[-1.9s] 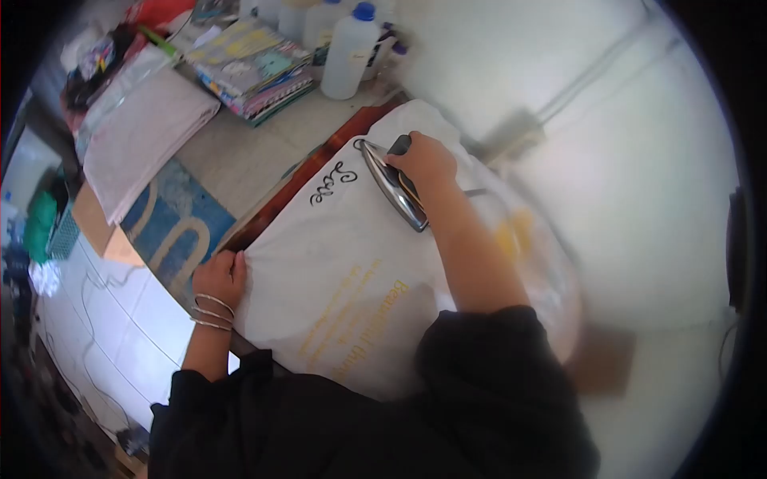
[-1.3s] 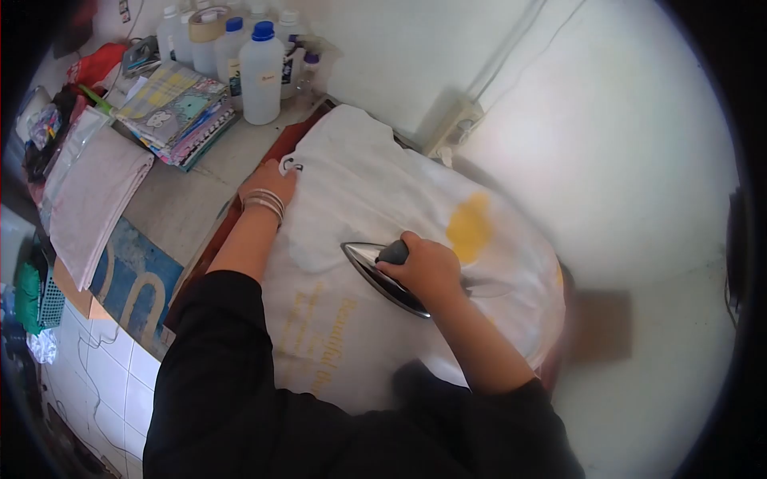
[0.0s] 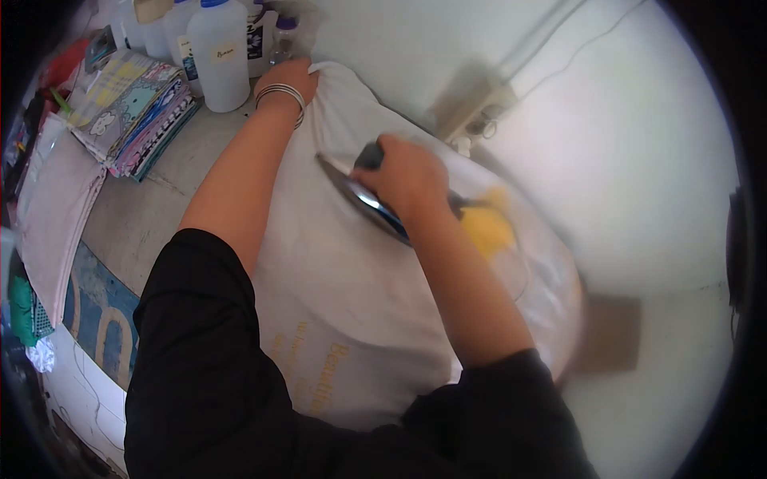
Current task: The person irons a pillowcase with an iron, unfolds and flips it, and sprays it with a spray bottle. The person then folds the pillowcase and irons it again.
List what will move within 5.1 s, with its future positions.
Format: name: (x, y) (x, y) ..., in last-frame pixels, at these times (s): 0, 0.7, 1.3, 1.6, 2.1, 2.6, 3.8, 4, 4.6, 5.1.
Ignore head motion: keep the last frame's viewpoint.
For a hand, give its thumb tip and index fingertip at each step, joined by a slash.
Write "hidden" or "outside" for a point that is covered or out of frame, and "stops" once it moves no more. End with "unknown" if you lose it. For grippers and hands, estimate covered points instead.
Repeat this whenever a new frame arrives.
steel clothes iron with dark handle: (372, 195) (341, 149) (295, 143) (276, 169) (301, 155) (355, 231) (525, 340) (536, 374) (536, 331) (509, 276)
pale pink pillowcase with yellow clouds: (395, 269) (364, 259) (356, 255) (358, 258) (357, 257) (359, 258) (397, 290) stops
left hand: (317, 77)/(305, 74) (203, 215)/(199, 223) (197, 216)/(195, 225) (199, 218)/(197, 225) (198, 218)/(196, 225) (198, 219)/(197, 224) (205, 196)/(194, 201) (268, 157)/(249, 149) (261, 131)/(247, 131) (263, 134)/(248, 132)
right hand: (360, 180)/(385, 159) (332, 122)/(357, 104) (275, 123)/(300, 89) (259, 152)/(279, 113) (284, 130)/(308, 105) (351, 223)/(380, 189) (526, 340)/(546, 328) (542, 371)/(558, 365) (544, 324)/(555, 324) (511, 266)/(526, 261)

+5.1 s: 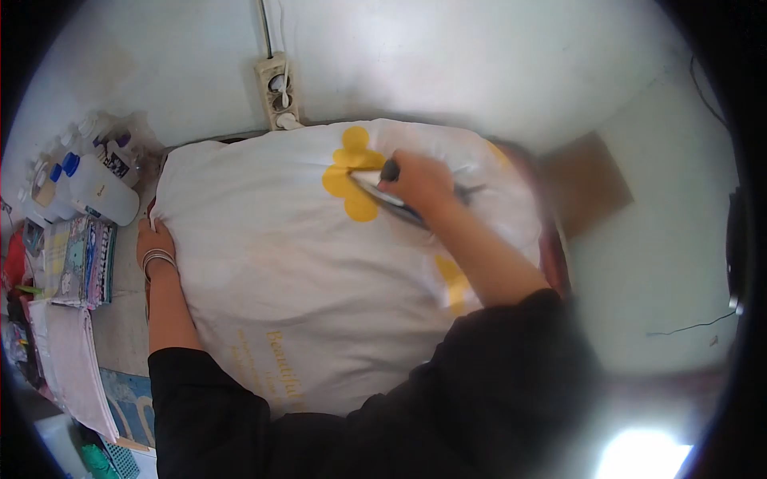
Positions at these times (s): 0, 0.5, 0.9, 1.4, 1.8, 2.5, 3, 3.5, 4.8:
steel clothes iron with dark handle: (391, 193) (370, 305) (378, 290) (404, 307) (431, 273) (479, 214) (519, 207) (581, 250) (549, 162)
pale pink pillowcase with yellow clouds: (343, 263) (346, 259) (347, 259) (347, 258) (345, 262) (342, 258) (341, 254) (365, 263) (363, 267)
right hand: (384, 184)/(400, 170) (371, 313)/(392, 290) (382, 294)/(401, 275) (414, 316)/(433, 292) (435, 270)/(455, 253) (481, 203)/(498, 191) (519, 201)/(533, 193) (588, 234)/(596, 220) (573, 314)/(571, 312)

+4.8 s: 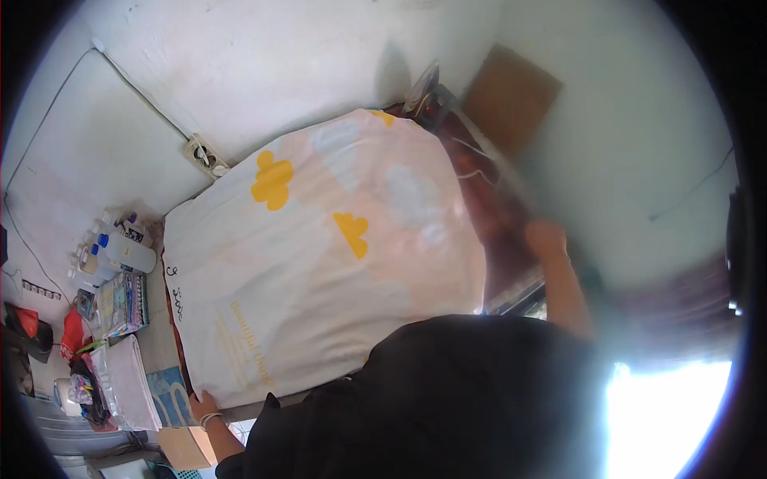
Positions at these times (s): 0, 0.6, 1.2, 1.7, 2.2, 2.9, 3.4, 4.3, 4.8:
pale pink pillowcase with yellow clouds: (312, 251) (312, 259) (320, 283) (316, 332) (327, 307) (321, 291) (321, 284) (341, 275) (332, 285)
left hand: (202, 389)/(192, 393) (182, 390)/(183, 391) (203, 405)/(201, 407) (175, 446)/(177, 444) (234, 439)/(230, 437) (209, 375)/(202, 369) (279, 246)/(281, 241) (352, 142)/(349, 127) (317, 166)/(308, 164)
right hand: (526, 227)/(528, 227) (473, 294)/(477, 281) (471, 313)/(483, 303) (498, 376)/(511, 357) (482, 364)/(490, 351) (454, 210)/(460, 201) (370, 253)/(369, 235) (397, 252)/(388, 237) (377, 283)/(368, 271)

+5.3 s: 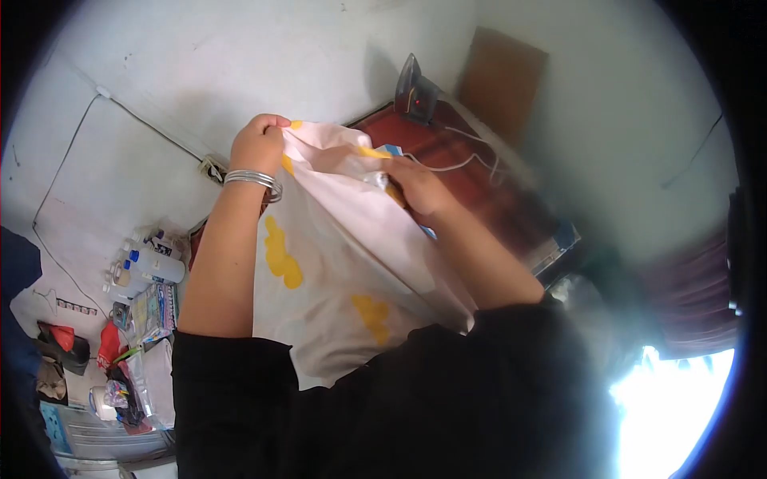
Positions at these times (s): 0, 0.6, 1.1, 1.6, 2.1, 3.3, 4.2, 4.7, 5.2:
pale pink pillowcase with yellow clouds: (342, 263) (336, 286) (338, 284) (343, 276) (336, 264) (360, 266) (368, 265) (341, 273) (347, 267)
left hand: (273, 127)/(284, 125) (271, 182)/(283, 155) (268, 173)/(275, 141) (302, 159)/(302, 134) (297, 153)/(296, 135) (299, 139)/(296, 132) (292, 158)/(300, 135) (281, 182)/(285, 158) (294, 163)/(293, 144)
right hand: (383, 170)/(371, 165) (379, 245)/(376, 236) (362, 259)/(366, 259) (380, 255)/(380, 237) (405, 251)/(404, 248) (632, 323)/(604, 299) (526, 297)/(524, 290) (380, 247)/(387, 237) (370, 240)/(370, 236)

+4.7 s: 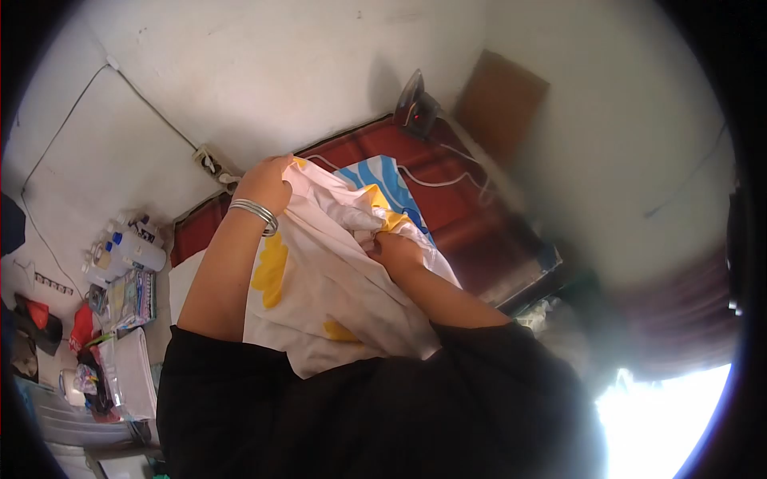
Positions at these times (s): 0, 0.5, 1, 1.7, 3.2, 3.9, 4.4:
pale pink pillowcase with yellow clouds: (330, 275) (335, 271) (316, 253) (314, 240) (342, 281) (334, 280) (327, 313)
left hand: (281, 179)/(287, 155) (295, 162)/(296, 142) (295, 119)/(290, 118) (287, 67)/(286, 65) (248, 179)/(234, 168) (263, 86)/(282, 82) (224, 112)/(245, 113)
right hand: (369, 254)/(376, 245) (360, 246)/(360, 242) (339, 270)/(336, 266) (332, 265)/(334, 245) (421, 289)/(421, 290) (472, 336)/(474, 333) (460, 345)/(468, 336)

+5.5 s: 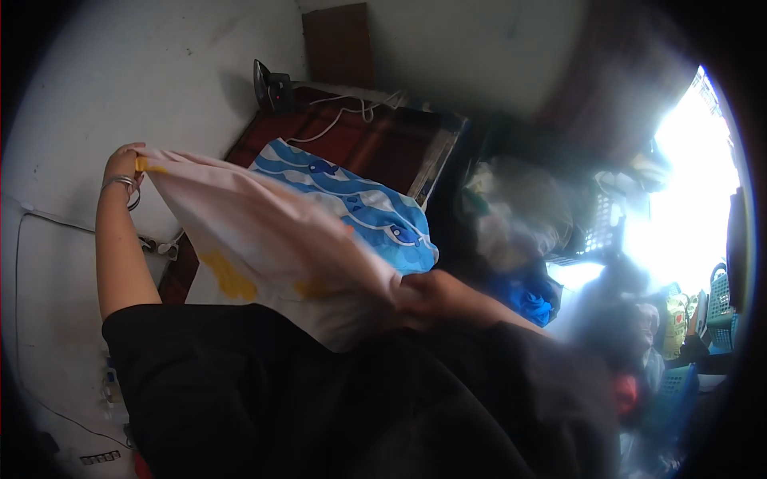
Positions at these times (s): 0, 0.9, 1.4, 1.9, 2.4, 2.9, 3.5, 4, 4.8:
pale pink pillowcase with yellow clouds: (276, 251) (278, 321) (280, 320) (277, 320) (261, 327) (274, 317) (267, 321) (269, 319) (243, 343)
left hand: (133, 153)/(144, 144) (250, 346)/(245, 337) (253, 344)/(251, 338) (242, 344)/(240, 342) (155, 334)/(162, 332) (240, 358)/(225, 341) (243, 366)/(234, 359) (231, 360)/(229, 359) (94, 279)/(99, 273)
right hand: (404, 303)/(401, 285) (444, 265)/(443, 253) (444, 261)/(445, 248) (444, 262)/(444, 251) (444, 259)/(445, 248) (441, 272)/(441, 250) (428, 275)/(432, 253) (431, 275)/(433, 254) (424, 316)/(417, 300)

